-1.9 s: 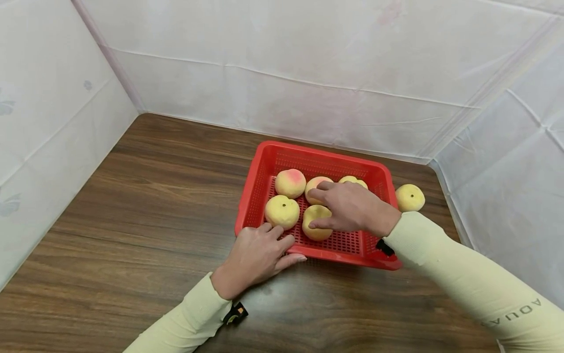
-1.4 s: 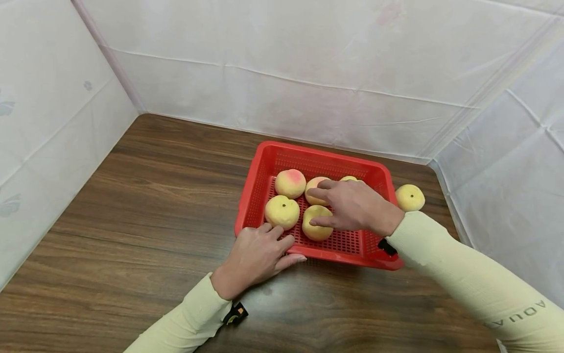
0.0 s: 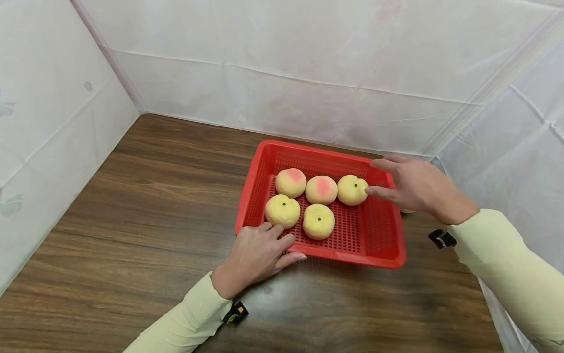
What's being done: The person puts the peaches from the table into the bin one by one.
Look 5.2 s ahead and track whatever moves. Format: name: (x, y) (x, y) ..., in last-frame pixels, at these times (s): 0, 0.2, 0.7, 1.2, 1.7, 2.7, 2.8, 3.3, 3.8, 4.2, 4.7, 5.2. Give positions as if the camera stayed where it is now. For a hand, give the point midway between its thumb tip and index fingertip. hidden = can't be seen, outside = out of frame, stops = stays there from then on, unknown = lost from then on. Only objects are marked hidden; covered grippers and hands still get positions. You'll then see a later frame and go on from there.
yellow peach: hidden (410, 198) (410, 198) (410, 198) (410, 198) (407, 198) (407, 198) (409, 198) (414, 196) (418, 193) (422, 189) (428, 184)
right hand: (363, 178) (372, 175) (396, 171) (407, 172) (402, 180) (392, 196) (391, 197) (391, 197) (398, 196) (402, 195) (404, 189) (410, 183)

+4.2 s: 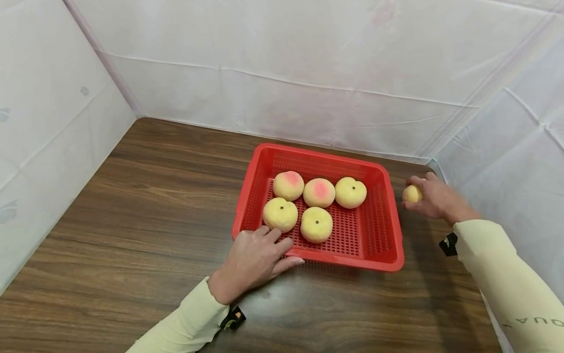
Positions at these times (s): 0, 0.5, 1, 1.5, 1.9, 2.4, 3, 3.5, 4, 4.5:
yellow peach: (415, 195) (419, 191) (424, 186) (425, 183) (418, 181) (404, 180) (385, 182) (371, 191) (364, 198) (360, 206)
right hand: (399, 197) (401, 191) (407, 185) (406, 182) (397, 180) (384, 179) (365, 186) (353, 196) (345, 203) (341, 213)

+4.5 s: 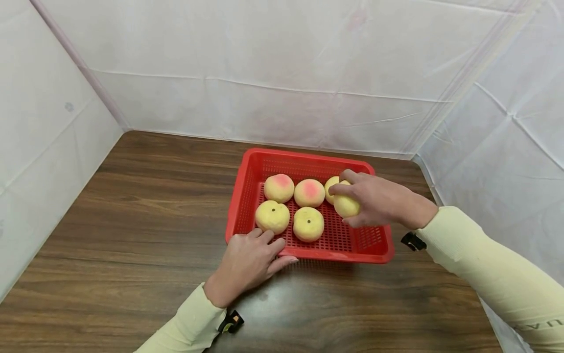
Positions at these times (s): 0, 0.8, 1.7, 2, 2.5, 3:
yellow peach: (349, 202) (345, 222) (343, 230) stops
right hand: (332, 210) (330, 231) (328, 237) (325, 235) (326, 233) (330, 233)

